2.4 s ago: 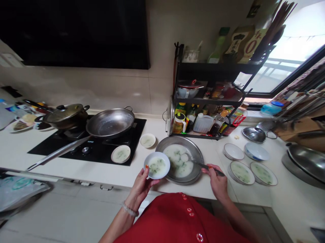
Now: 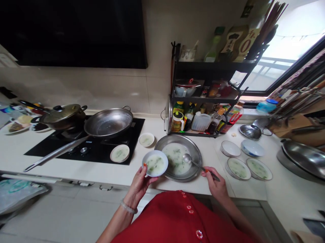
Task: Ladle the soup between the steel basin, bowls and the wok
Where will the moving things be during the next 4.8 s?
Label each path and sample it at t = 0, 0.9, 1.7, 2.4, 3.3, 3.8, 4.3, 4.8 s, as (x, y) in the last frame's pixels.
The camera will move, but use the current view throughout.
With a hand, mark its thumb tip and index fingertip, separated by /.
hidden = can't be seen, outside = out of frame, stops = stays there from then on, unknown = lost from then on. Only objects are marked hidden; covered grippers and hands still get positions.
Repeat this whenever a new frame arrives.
long-handled steel ladle: (200, 167) (201, 161) (200, 159) (199, 163) (199, 162) (200, 162) (200, 160) (203, 156)
right hand: (206, 171)/(205, 169) (211, 162)/(212, 163) (213, 160)/(211, 160) (212, 167)/(208, 164) (208, 163)/(208, 163) (210, 162)/(210, 162) (210, 161)/(211, 162) (214, 157)/(215, 157)

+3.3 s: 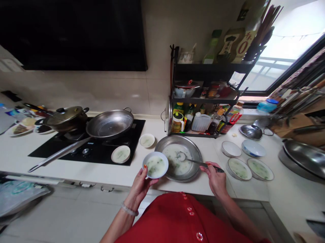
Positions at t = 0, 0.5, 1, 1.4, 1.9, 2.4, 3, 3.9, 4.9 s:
long-handled steel ladle: (199, 163) (200, 162) (200, 160) (203, 156) (186, 165) (196, 157) (194, 160) (196, 160) (199, 157)
right hand: (208, 163)/(208, 163) (210, 162)/(210, 163) (210, 161)/(211, 162) (213, 156)/(214, 157) (197, 171)/(191, 168) (206, 159)/(203, 158) (203, 160)/(202, 160) (201, 161)/(201, 160) (207, 158)/(209, 158)

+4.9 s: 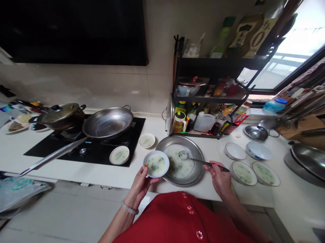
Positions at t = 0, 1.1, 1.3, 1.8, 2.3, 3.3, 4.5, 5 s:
long-handled steel ladle: (202, 161) (189, 171) (189, 172) (202, 164) (201, 166) (202, 164) (191, 175) (202, 165)
right hand: (212, 163)/(213, 162) (203, 181)/(196, 176) (202, 184)/(196, 178) (210, 167)/(209, 165) (211, 167)/(211, 167) (213, 165)/(213, 165) (205, 188)/(198, 181) (208, 168)/(207, 166)

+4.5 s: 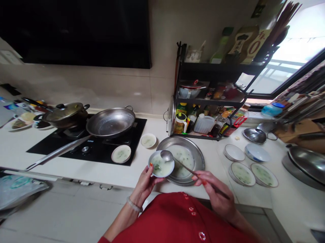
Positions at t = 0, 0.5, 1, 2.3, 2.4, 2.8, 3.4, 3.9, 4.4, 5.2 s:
long-handled steel ladle: (192, 171) (202, 165) (203, 164) (205, 161) (204, 159) (190, 170) (204, 163) (197, 160) (201, 160) (202, 159)
right hand: (205, 184)/(199, 177) (208, 167)/(207, 165) (213, 165)/(213, 165) (217, 163)/(216, 163) (217, 161)/(216, 161) (203, 181)/(198, 176) (213, 165)/(211, 165) (203, 163)/(202, 161) (210, 161)/(212, 161) (212, 161)/(213, 161)

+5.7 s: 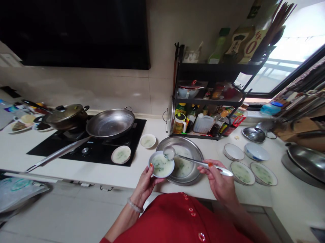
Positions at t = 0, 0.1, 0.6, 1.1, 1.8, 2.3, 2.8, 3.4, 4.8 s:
long-handled steel ladle: (196, 162) (192, 165) (198, 160) (194, 157) (197, 159) (199, 160) (201, 158) (191, 173) (198, 162)
right hand: (209, 164)/(206, 163) (203, 172)/(200, 168) (211, 163)/(209, 162) (199, 159)/(199, 158) (206, 161)/(207, 160) (209, 162)/(209, 162) (214, 160)/(214, 159) (200, 187)/(197, 181) (208, 163)/(208, 163)

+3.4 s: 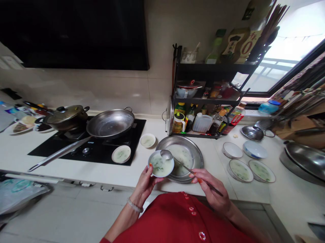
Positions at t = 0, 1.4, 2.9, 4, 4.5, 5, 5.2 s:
long-handled steel ladle: (189, 170) (197, 160) (188, 167) (198, 160) (198, 159) stops
right hand: (199, 183)/(196, 178) (206, 161)/(207, 161) (199, 177)/(193, 172) (208, 161)/(208, 161) (208, 160)/(208, 160) stops

